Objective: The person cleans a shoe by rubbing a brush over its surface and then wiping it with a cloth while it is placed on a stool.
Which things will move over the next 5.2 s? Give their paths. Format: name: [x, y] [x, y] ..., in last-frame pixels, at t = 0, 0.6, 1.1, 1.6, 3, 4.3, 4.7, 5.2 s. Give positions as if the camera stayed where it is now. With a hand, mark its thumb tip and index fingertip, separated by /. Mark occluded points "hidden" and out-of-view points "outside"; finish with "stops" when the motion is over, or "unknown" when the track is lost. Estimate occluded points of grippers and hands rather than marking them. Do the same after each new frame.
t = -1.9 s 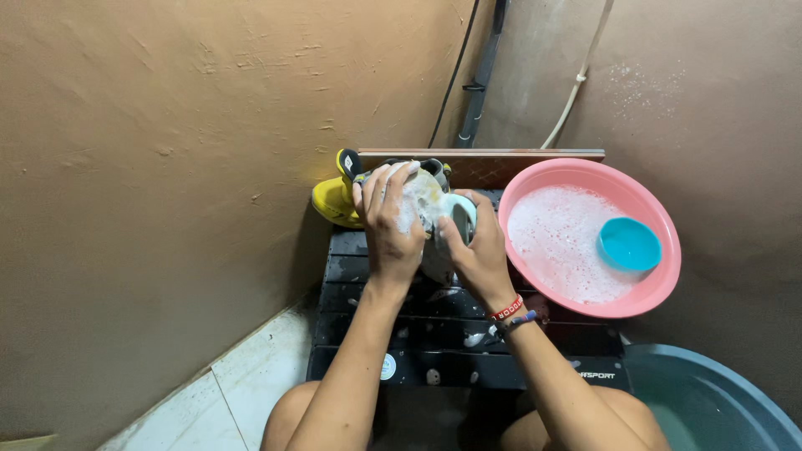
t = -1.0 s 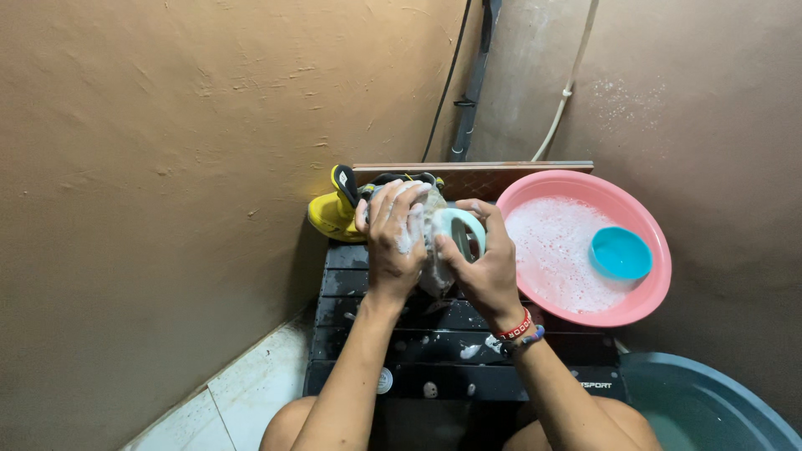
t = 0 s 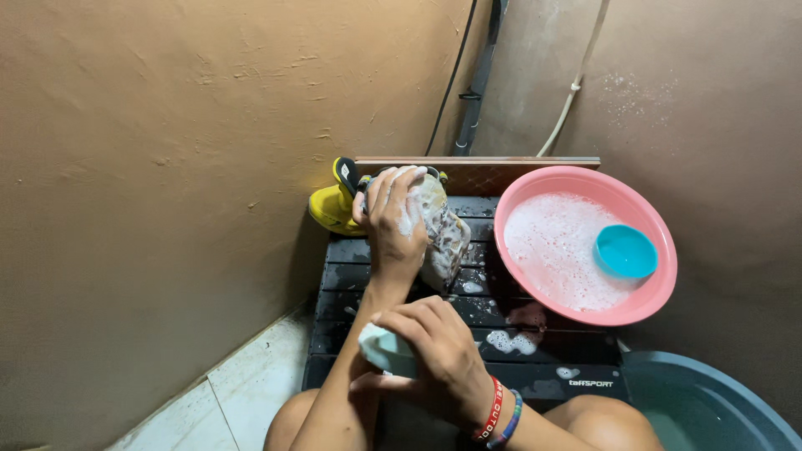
soapy yellow and gray sneaker: [435, 231] [439, 229] [427, 226] [423, 233] [408, 240] [409, 241] [408, 245] [412, 247]
light blue scrub brush: [390, 350] [495, 229] [460, 223] [471, 215] [444, 235] [440, 236] [440, 238] [451, 233]
left hand: [413, 198]/[426, 173] [419, 192]/[433, 174] [398, 200]/[417, 173] [390, 197]/[405, 184] [370, 220]/[384, 196] [432, 240]/[400, 205] [428, 239]/[404, 214] [419, 237]/[400, 215]
right hand: [353, 381]/[377, 317] [485, 221]/[510, 203] [440, 229]/[472, 202] [453, 218]/[480, 192] [430, 237]/[447, 221] [420, 240]/[438, 221] [423, 242]/[439, 222] [436, 234]/[452, 220]

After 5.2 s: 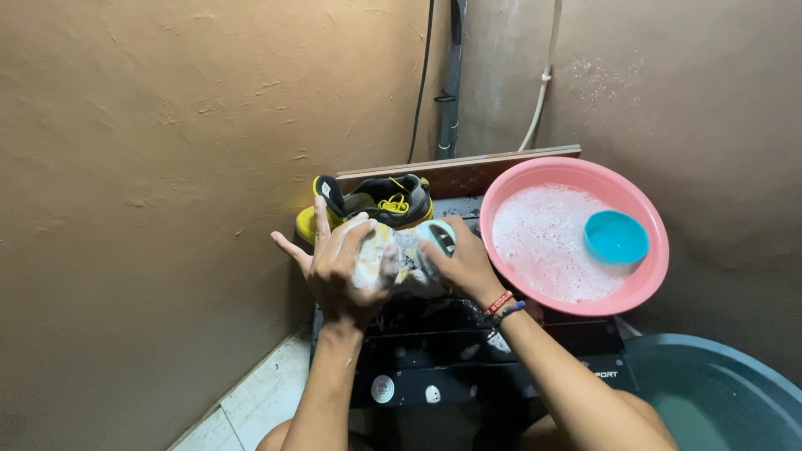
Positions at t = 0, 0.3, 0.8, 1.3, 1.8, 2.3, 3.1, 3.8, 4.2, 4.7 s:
soapy yellow and gray sneaker: [390, 261] [394, 253] [390, 260] [397, 279] [388, 273] [389, 274] [393, 278] [412, 290] [412, 292] [415, 326]
light blue scrub brush: [435, 239] [445, 237] [465, 223] [468, 228] [436, 244] [425, 250] [470, 225] [487, 231] [490, 238] [445, 255]
left hand: [394, 250]/[375, 230] [425, 272]/[372, 192] [388, 283]/[339, 208] [379, 257]/[340, 227] [367, 255]/[368, 244] [377, 247]/[374, 248] [352, 269]/[343, 273] [384, 300]/[336, 272] [428, 292]/[448, 255] [415, 305]/[409, 263]
right hand: [419, 242]/[435, 226] [433, 231]/[448, 221] [449, 215]/[463, 204] [454, 216]/[462, 201] [425, 253]/[430, 225] [405, 263]/[414, 238] [453, 220]/[465, 207] [473, 228]/[495, 226] [485, 223]/[499, 240] [437, 261]/[448, 260]

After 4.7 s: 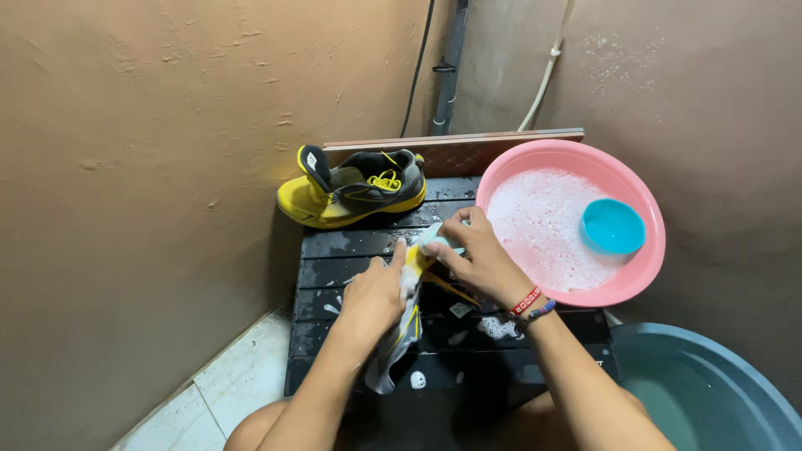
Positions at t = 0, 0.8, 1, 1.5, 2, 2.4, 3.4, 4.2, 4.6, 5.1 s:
soapy yellow and gray sneaker: [401, 312] [390, 312] [392, 311] [378, 318] [386, 316] [387, 317] [374, 316] stops
light blue scrub brush: [437, 239] [409, 254] [422, 240] [396, 263] [428, 231] [422, 236] [375, 288] [388, 268] [404, 255] [423, 225]
left hand: [402, 290]/[398, 245] [389, 294]/[388, 252] [386, 296]/[390, 260] [376, 298]/[379, 266] [382, 302]/[380, 268] [386, 304]/[382, 272] [384, 321]/[385, 269] [382, 320]/[378, 275] [388, 323]/[383, 271] [372, 332]/[371, 279]
right hand: [429, 246]/[440, 245] [396, 268]/[410, 256] [406, 250]/[426, 247] [381, 278]/[394, 267] [412, 234]/[430, 235] [404, 247]/[421, 246] [378, 312]/[374, 298] [379, 273]/[388, 266] [395, 264]/[412, 258] [421, 219]/[434, 232]

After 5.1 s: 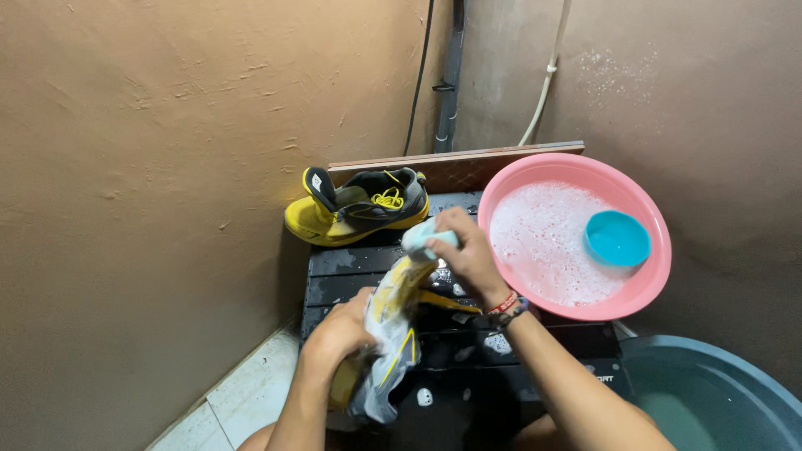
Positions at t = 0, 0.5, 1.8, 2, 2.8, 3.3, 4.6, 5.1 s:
soapy yellow and gray sneaker: [388, 331] [396, 338] [393, 339] [387, 343] [397, 335] [401, 329] [414, 276] [408, 270]
light blue scrub brush: [427, 239] [425, 250] [428, 252] [410, 266] [434, 249] [468, 215] [442, 264] [423, 267]
left hand: [381, 346]/[380, 293] [405, 302]/[397, 267] [392, 309]/[382, 278] [388, 312]/[384, 279] [398, 306]/[395, 275] [423, 306]/[432, 273] [446, 291]/[417, 214] [415, 305]/[401, 205]
right hand: [425, 234]/[439, 246] [410, 244]/[437, 250] [415, 243]/[436, 254] [396, 257]/[411, 264] [420, 243]/[437, 250] [466, 197]/[469, 220] [401, 290]/[450, 269] [388, 295]/[428, 282]

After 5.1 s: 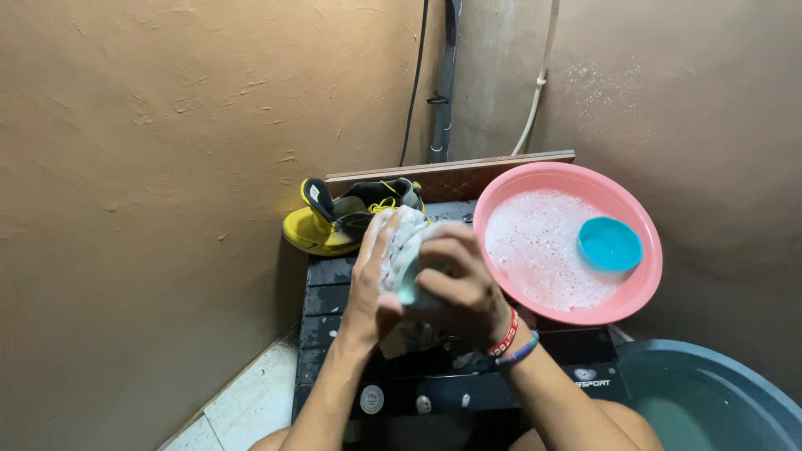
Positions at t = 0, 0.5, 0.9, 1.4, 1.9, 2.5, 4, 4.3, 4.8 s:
soapy yellow and gray sneaker: [405, 276] [408, 278] [398, 274] [396, 270] [398, 271] [389, 269] [399, 290] [399, 295] [398, 300]
light blue scrub brush: [419, 272] [443, 232] [421, 253] [410, 247] [424, 237] [443, 234] [434, 257] [432, 264] [428, 268]
left hand: [411, 310]/[397, 213] [445, 289]/[395, 212] [438, 318]/[400, 217] [430, 298]/[385, 212] [422, 272]/[391, 214] [411, 266]/[378, 205] [400, 279]/[393, 241] [396, 285]/[391, 252] [391, 286]/[384, 257]
right hand: [385, 300]/[423, 287] [406, 248]/[451, 257] [390, 283]/[433, 281] [386, 273]/[421, 271] [391, 257]/[427, 266] [457, 197]/[444, 234] [416, 245]/[430, 248] [412, 253]/[428, 254] [416, 259]/[422, 255]

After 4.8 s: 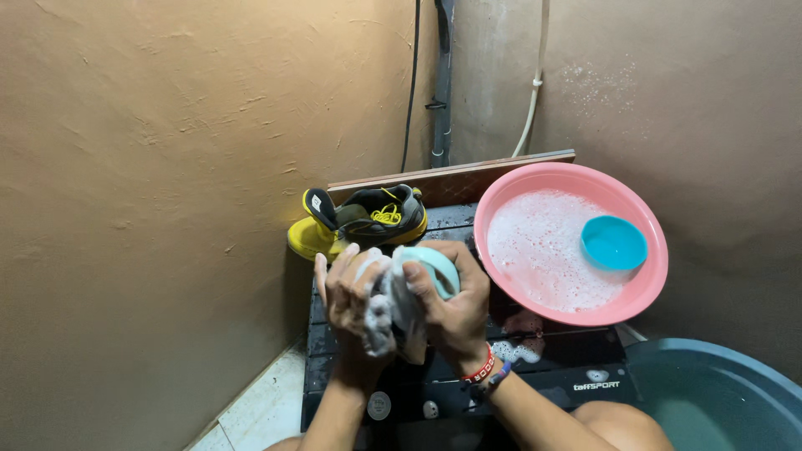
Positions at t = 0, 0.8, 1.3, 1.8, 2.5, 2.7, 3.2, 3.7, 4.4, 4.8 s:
soapy yellow and gray sneaker: [397, 306] [402, 310] [390, 310] [379, 297] [381, 303] [382, 300] [388, 315] [368, 298] [371, 311] [373, 313]
light blue scrub brush: [425, 273] [435, 262] [424, 270] [404, 315] [404, 300] [395, 309] [417, 276] [391, 331] [408, 305] [412, 300]
left hand: [389, 292]/[382, 264] [383, 313]/[399, 276] [373, 315]/[387, 273] [368, 298]/[380, 262] [377, 309]/[390, 265] [374, 293]/[383, 259] [385, 285]/[388, 265] [374, 286]/[377, 255] [350, 289]/[370, 261] [350, 302]/[371, 266]
right hand: [412, 265]/[419, 261] [416, 257]/[425, 253] [403, 265]/[419, 270] [375, 322]/[404, 314] [377, 303]/[405, 296] [373, 322]/[403, 310] [392, 277]/[419, 274] [367, 342]/[396, 329] [389, 306]/[402, 303] [394, 302]/[410, 302]

